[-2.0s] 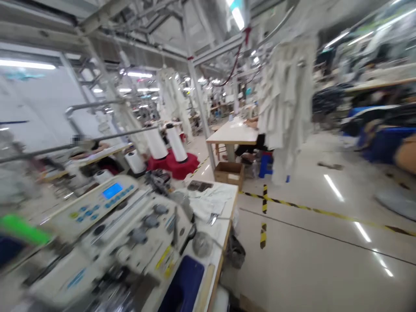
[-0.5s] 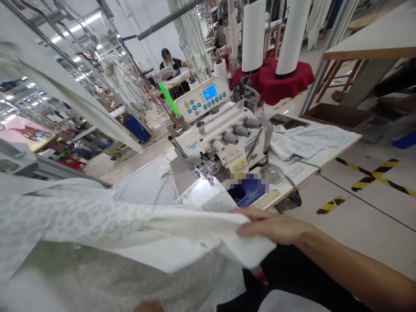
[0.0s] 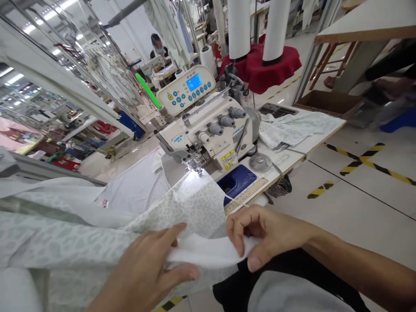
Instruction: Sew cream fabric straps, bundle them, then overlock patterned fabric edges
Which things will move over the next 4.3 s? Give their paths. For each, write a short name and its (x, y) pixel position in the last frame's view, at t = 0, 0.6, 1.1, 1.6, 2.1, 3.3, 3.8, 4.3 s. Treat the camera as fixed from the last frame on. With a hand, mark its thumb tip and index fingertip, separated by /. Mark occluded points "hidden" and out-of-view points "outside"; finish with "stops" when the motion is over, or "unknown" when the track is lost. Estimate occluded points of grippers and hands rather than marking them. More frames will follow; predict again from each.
pale leopard-print garment: (110, 243) (124, 229) (131, 216) (133, 215) (145, 213) (151, 216) (152, 207) (130, 215)
left hand: (193, 258)/(189, 225) (198, 208)/(201, 186) (190, 175)/(190, 178) (186, 183)/(185, 184) (198, 192)/(203, 178) (214, 209)/(217, 198) (188, 200)/(201, 177) (178, 169)/(183, 170)
right hand: (242, 265)/(243, 257) (208, 203)/(200, 203) (214, 195)/(217, 202) (210, 213)/(219, 218) (221, 199)/(225, 210) (219, 201)/(225, 217) (209, 181)/(220, 195) (209, 197)/(208, 204)

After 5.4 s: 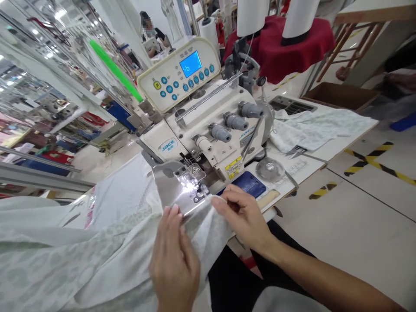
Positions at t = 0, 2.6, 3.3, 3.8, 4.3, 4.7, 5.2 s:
pale leopard-print garment: (107, 260) (100, 293) (114, 263) (111, 250) (100, 261) (123, 249) (119, 249)
right hand: (215, 200)/(229, 218) (210, 274)/(193, 280) (205, 230)/(208, 218) (216, 238)/(222, 247) (208, 239)/(210, 240) (222, 224)/(224, 233) (216, 218)/(218, 225)

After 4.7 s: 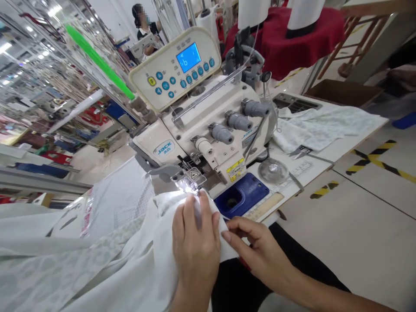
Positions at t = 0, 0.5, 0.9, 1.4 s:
pale leopard-print garment: (114, 264) (108, 267) (118, 277) (110, 275)
left hand: (213, 216)/(209, 193) (185, 205)/(186, 193) (215, 245)/(220, 238) (213, 248)/(221, 232)
right hand: (224, 232)/(225, 242) (217, 226)/(220, 233) (233, 240)/(222, 211) (221, 247)/(228, 274)

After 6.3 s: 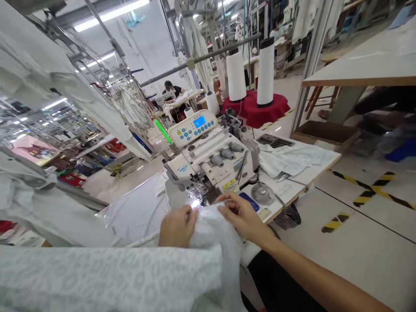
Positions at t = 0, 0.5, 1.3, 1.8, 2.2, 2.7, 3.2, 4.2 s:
pale leopard-print garment: (130, 273) (107, 266) (117, 273) (134, 260) (143, 250) (145, 245) (136, 253) (150, 237)
right hand: (218, 204)/(217, 201) (203, 234)/(205, 243) (206, 239)/(213, 246) (217, 249)/(207, 247) (211, 226)/(211, 234) (218, 225)/(222, 232) (211, 248)/(227, 259) (217, 230)/(226, 245)

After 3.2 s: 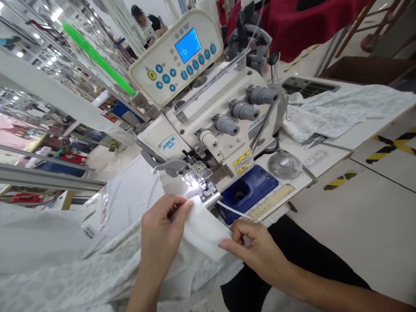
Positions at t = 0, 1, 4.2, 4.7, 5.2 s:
pale leopard-print garment: (114, 273) (126, 256) (92, 302) (109, 303) outside
left hand: (187, 200)/(185, 206) (200, 208)/(207, 197) (203, 296)/(208, 301) unknown
right hand: (219, 240)/(239, 251) (227, 225)/(238, 240) (238, 239)/(235, 241) (232, 283)/(218, 262) (224, 311)/(209, 264)

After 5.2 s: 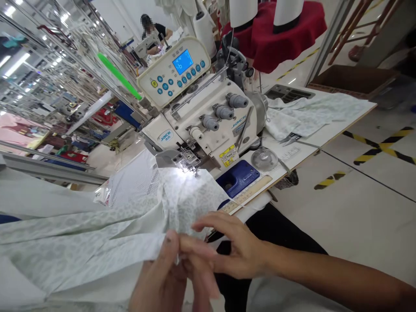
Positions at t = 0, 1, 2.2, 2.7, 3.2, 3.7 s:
pale leopard-print garment: (114, 243) (134, 221) (129, 226) (132, 222) (129, 229) (130, 217)
left hand: (171, 234)/(206, 257) (196, 178)/(197, 181) (202, 187)/(203, 173) (205, 212)/(211, 206) (212, 218)/(216, 204) (185, 206)/(196, 187)
right hand: (202, 257)/(194, 229) (220, 197)/(221, 203) (218, 203)/(219, 212) (219, 206)/(210, 197) (212, 211)/(217, 226) (204, 186)/(210, 202)

